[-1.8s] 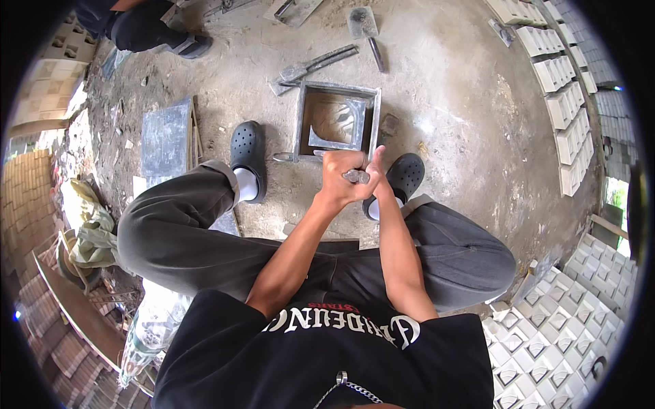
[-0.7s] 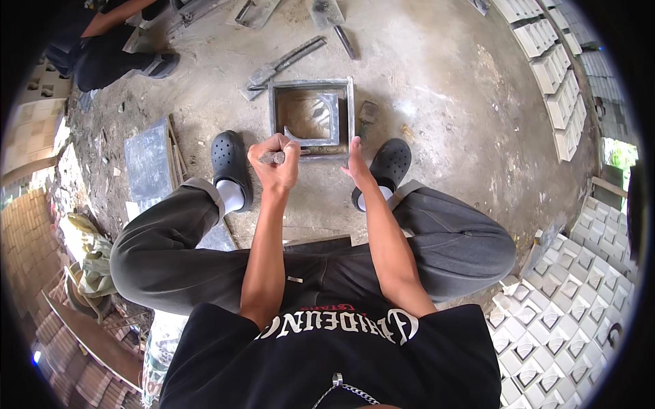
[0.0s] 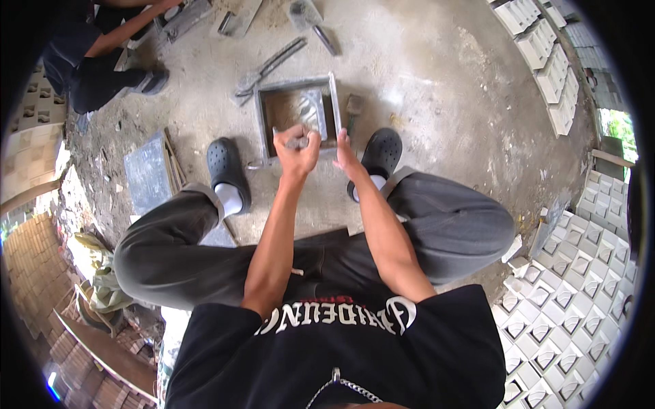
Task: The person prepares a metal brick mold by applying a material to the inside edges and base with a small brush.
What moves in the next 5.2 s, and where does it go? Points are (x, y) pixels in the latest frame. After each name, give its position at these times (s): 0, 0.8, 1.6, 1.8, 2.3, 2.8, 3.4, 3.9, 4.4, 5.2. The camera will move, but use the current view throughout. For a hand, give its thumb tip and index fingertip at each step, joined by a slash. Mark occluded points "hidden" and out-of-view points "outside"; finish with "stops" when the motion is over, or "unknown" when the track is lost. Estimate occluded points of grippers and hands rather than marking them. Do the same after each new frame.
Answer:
metal tamping tool with flat head: (297, 143) (322, 150) (347, 160) (352, 173) (345, 171) (353, 171) (348, 163) (345, 167) (334, 165) (334, 160)
left hand: (315, 128)/(314, 142) (339, 134)/(335, 148) (365, 151)/(356, 161) (370, 161)/(363, 169) (371, 169)/(362, 177) (370, 164)/(363, 172) (363, 151)/(355, 163) (363, 158)/(353, 170) (350, 155)/(340, 167) (347, 144)/(337, 156)
right hand: (350, 126)/(348, 130) (353, 128)/(343, 131) (353, 139)/(333, 148) (365, 155)/(346, 160) (364, 158)/(345, 159) (367, 164)/(349, 143) (366, 149)/(349, 142) (366, 147)/(351, 138) (361, 137)/(348, 128) (363, 136)/(349, 125)

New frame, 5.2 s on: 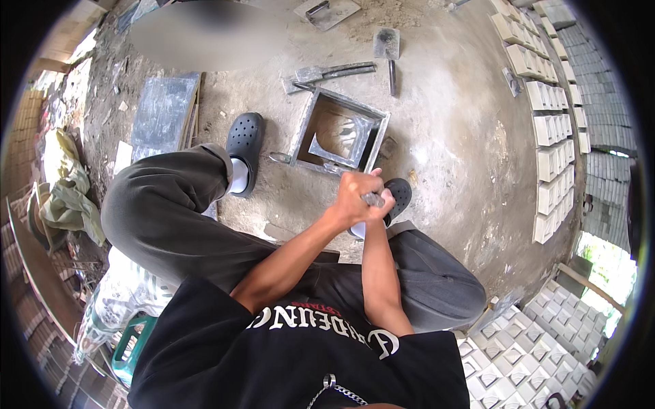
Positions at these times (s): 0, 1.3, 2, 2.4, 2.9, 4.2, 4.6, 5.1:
metal tamping tool with flat head: (368, 193) (367, 179) (356, 180) (353, 179) (345, 182) (335, 173) (339, 160) (337, 167)
left hand: (386, 185)/(373, 191) (378, 178)/(367, 176) (300, 144)/(298, 138) (309, 169)/(296, 145) (312, 169)/(299, 140) stops
right hand: (388, 179)/(376, 162) (396, 178)/(381, 144) (359, 176)/(358, 186) (354, 184)/(354, 191) (336, 182)/(338, 189) (334, 168)/(331, 175) (331, 154)/(330, 163) (325, 156)/(325, 166)

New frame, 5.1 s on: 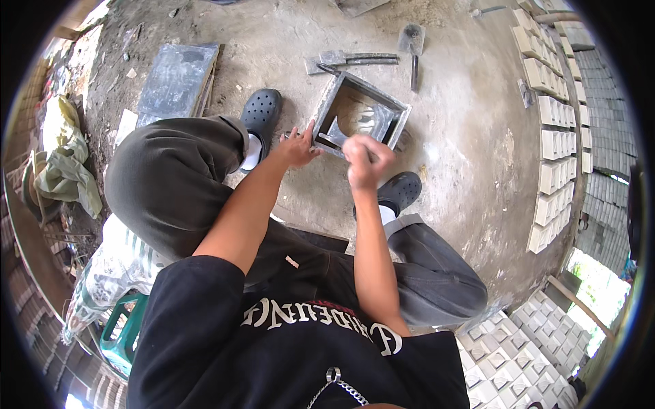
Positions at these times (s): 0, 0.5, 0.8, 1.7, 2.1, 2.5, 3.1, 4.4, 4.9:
metal tamping tool with flat head: (360, 151) (365, 156) (370, 163) (396, 171) (393, 176) (386, 175) (374, 167) (346, 157) (381, 164)
right hand: (349, 139)/(347, 149) (355, 145)/(352, 155) (365, 154)/(361, 163) (397, 163)/(390, 173) (401, 181)/(394, 191) (390, 184)/(386, 191) (376, 179)/(371, 187) (345, 162)/(344, 172) (385, 166)/(377, 178)

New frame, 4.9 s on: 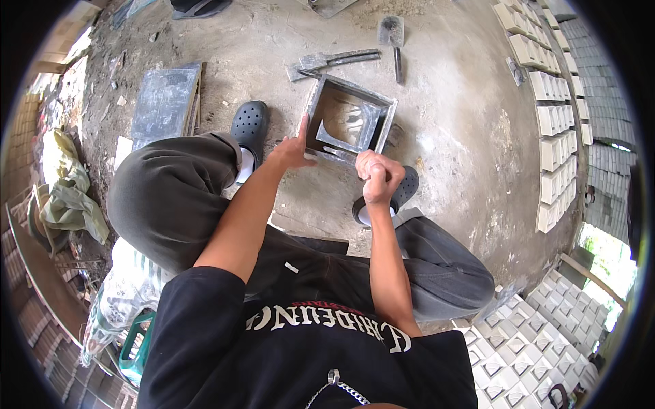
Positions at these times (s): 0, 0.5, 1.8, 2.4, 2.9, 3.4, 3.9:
metal tamping tool with flat head: (366, 164) (380, 169) (391, 176) (384, 163) (377, 167) (385, 169) (385, 167)
right hand: (370, 165)/(364, 178) (386, 166)/(380, 178) (395, 168)/(389, 183) (382, 151)/(380, 166) (379, 153)/(376, 169) (392, 159)/(387, 175) (394, 162)/(387, 178)

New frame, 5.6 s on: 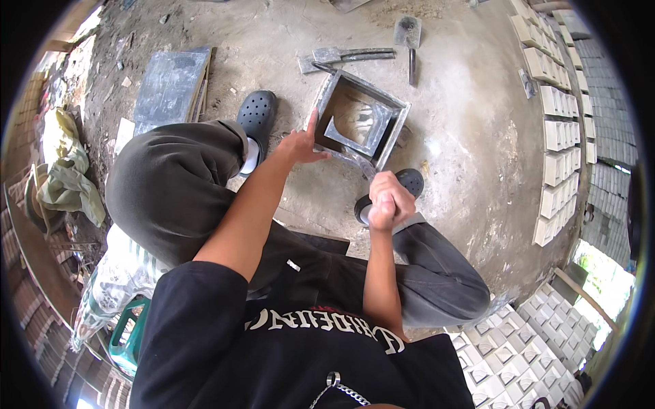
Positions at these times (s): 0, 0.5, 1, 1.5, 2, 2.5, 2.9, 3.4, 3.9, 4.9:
metal tamping tool with flat head: (377, 179) (367, 173) (359, 165) (351, 163) (343, 149) (342, 146) (359, 162) (383, 169) (396, 172) (399, 173)
right hand: (381, 182)/(377, 190) (370, 183)/(367, 189) (367, 169)/(362, 179) (358, 168)/(357, 178) (350, 148)/(347, 163) (338, 140)/(340, 152) (364, 163)/(368, 178) (388, 176)/(390, 187) (406, 172)/(405, 187) (404, 168)/(397, 183)

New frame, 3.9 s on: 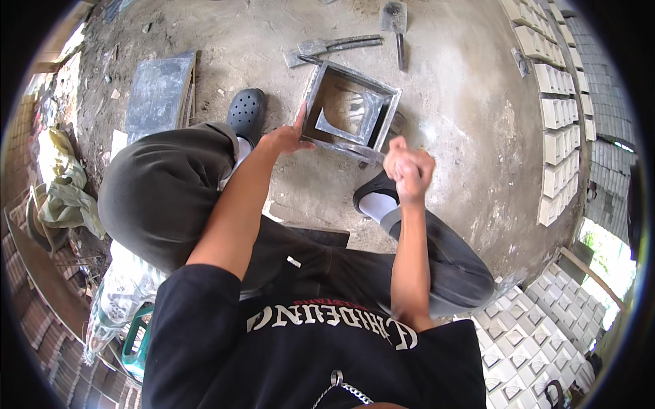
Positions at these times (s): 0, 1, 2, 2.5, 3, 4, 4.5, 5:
metal tamping tool with flat head: (392, 162) (395, 163) (369, 158) (350, 157) (336, 142) (329, 149) (349, 141) (354, 123)
right hand: (401, 161)/(402, 177) (400, 157)/(394, 172) (365, 164)/(364, 170) (342, 156)/(342, 163) (329, 138)/(328, 148) (317, 156)/(323, 159) (346, 134)/(345, 142) (371, 103)/(370, 121)

